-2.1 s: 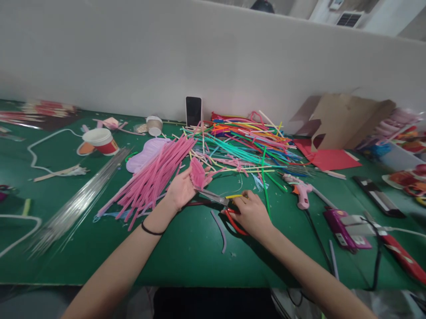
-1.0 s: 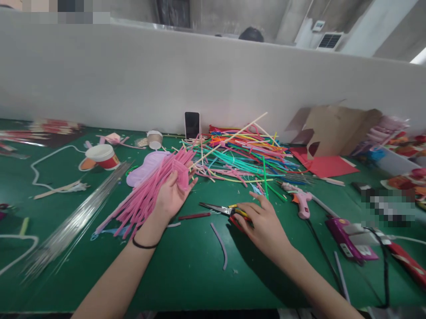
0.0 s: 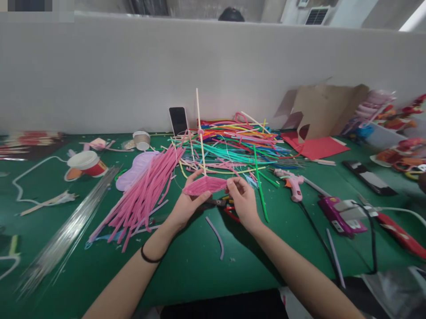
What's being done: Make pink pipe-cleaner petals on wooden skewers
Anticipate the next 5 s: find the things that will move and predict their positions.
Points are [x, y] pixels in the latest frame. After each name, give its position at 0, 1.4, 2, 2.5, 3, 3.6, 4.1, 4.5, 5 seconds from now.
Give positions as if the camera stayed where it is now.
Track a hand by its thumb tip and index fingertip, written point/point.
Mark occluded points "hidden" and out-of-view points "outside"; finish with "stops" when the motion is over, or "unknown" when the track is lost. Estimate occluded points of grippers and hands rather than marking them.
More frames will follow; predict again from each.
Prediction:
pink pipe-cleaner petal on wooden skewer: [206, 185] [208, 183] [204, 188] [206, 192] [208, 196] [208, 197] [209, 195] [210, 192] [218, 187]
left hand: [210, 193]/[204, 174] [207, 190]/[212, 196] [212, 196]/[212, 195] [207, 191]/[207, 194] [207, 193]/[205, 199] [207, 193]/[202, 202] [207, 191]/[201, 200] [211, 196]/[208, 199] [186, 176]/[200, 176]
right hand: [228, 181]/[227, 186] [227, 183]/[225, 189] [220, 189]/[217, 193] [216, 192]/[213, 195] [214, 191]/[212, 193] [213, 192]/[214, 199] [214, 190]/[215, 197] [214, 192]/[213, 194] [223, 184]/[219, 187]

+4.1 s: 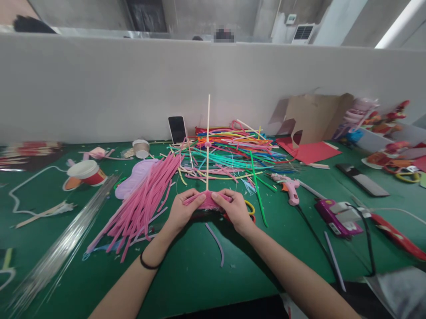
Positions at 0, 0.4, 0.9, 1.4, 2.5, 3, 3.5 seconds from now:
pink pipe-cleaner petal on wooden skewer: [208, 200] [209, 198] [216, 193] [218, 193] [206, 195] stops
left hand: [206, 197]/[200, 205] [210, 201]/[207, 205] [185, 182]/[199, 182] [201, 191]/[198, 196] [194, 187]/[197, 177] [194, 186]/[198, 177] [191, 184]/[197, 177]
right hand: [213, 195]/[214, 202] [213, 197]/[212, 199] [221, 189]/[218, 192] [224, 187]/[220, 193] [232, 205]/[231, 204] unknown

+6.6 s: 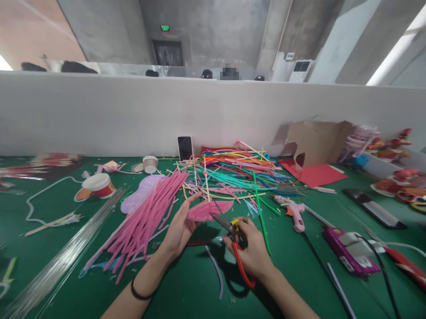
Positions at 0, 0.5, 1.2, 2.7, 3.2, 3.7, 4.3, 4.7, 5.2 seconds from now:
pink pipe-cleaner petal on wooden skewer: [210, 211] [211, 215] [209, 209] [220, 211] [220, 210] [219, 211] [220, 211] [220, 211] [218, 214]
scissors with red and yellow handles: [232, 230] [230, 232] [232, 231] [227, 229] [226, 227] [225, 228] [227, 226] [226, 227] [223, 229]
left hand: [192, 203]/[200, 194] [193, 203]/[202, 197] [203, 211]/[202, 204] [208, 214]/[201, 196] [208, 213]/[207, 203] [210, 213]/[207, 206] [209, 216]/[207, 207] [209, 216]/[207, 208] [200, 206]/[205, 204]
right hand: [227, 239]/[234, 240] [226, 240]/[235, 239] [224, 238]/[234, 235] [220, 240]/[228, 229] [220, 238]/[228, 229] [217, 242]/[228, 236] [221, 237]/[228, 227] [220, 237]/[227, 225] [216, 242]/[226, 233]

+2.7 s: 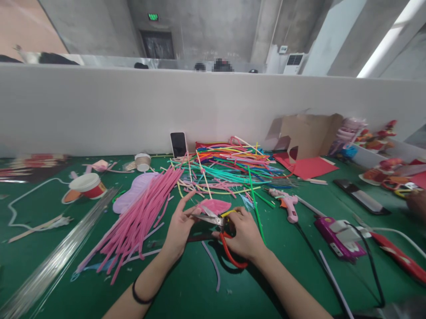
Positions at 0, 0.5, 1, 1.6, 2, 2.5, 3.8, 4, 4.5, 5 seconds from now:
pink pipe-cleaner petal on wooden skewer: [214, 206] [215, 205] [214, 206] [215, 206] [214, 206] [213, 209] [212, 214] [212, 215] [206, 211] [201, 197]
scissors with red and yellow handles: [222, 223] [222, 222] [220, 223] [222, 221] [221, 221] [218, 224] [218, 231] [218, 231] [233, 218] [237, 209]
left hand: [202, 210]/[195, 192] [203, 208]/[201, 199] [204, 209]/[202, 202] [204, 212]/[201, 203] [203, 211]/[202, 204] [194, 202]/[199, 200] [190, 200]/[194, 191] [189, 200]/[194, 191] [184, 198]/[188, 188] [171, 193]/[175, 181]
right hand: [216, 235]/[223, 223] [216, 233]/[223, 223] [213, 237]/[224, 230] [216, 231]/[223, 221] [216, 232]/[222, 220] [212, 237]/[221, 228] [214, 240]/[225, 237] [214, 239]/[226, 238] [227, 221]/[237, 225] [239, 216]/[245, 221]

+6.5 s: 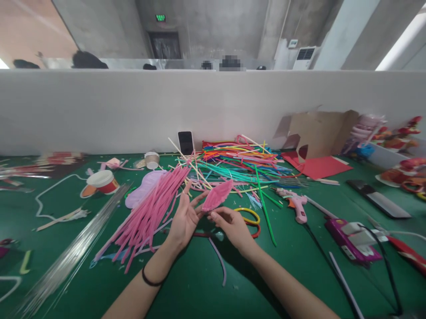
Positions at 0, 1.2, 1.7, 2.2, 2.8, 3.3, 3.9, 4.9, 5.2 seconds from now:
left hand: [190, 194]/[189, 182] [209, 208]/[209, 197] [210, 209]/[208, 205] [212, 210]/[209, 208] [212, 211]/[211, 209] [213, 211]/[212, 209] [214, 212]/[213, 209] [211, 210]/[212, 203] [213, 212]/[213, 205]

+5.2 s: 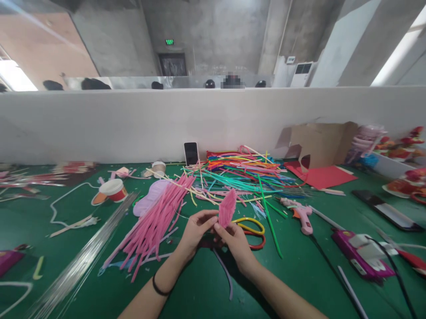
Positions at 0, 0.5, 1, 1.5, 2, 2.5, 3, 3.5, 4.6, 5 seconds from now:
pink pipe-cleaner petal on wooden skewer: [228, 208] [229, 203] [232, 209] [228, 212] [224, 213] [218, 218] [214, 218] [208, 220] [204, 220] [200, 215]
left hand: [218, 220]/[218, 214] [222, 222]/[220, 215] [223, 225]/[219, 227] [214, 218]/[211, 221] [213, 214]/[210, 221] [218, 218]/[219, 220] [222, 224]/[223, 228] [218, 222]/[219, 227] [218, 223]/[218, 228] [211, 215]/[209, 217]
right hand: [217, 224]/[214, 227] [227, 217]/[224, 220] [233, 213]/[232, 216] [230, 216]/[228, 221] [229, 216]/[227, 220] [229, 217]/[226, 225] [228, 218]/[227, 228] [228, 218]/[230, 230] [223, 224]/[223, 232] [224, 220]/[223, 218]

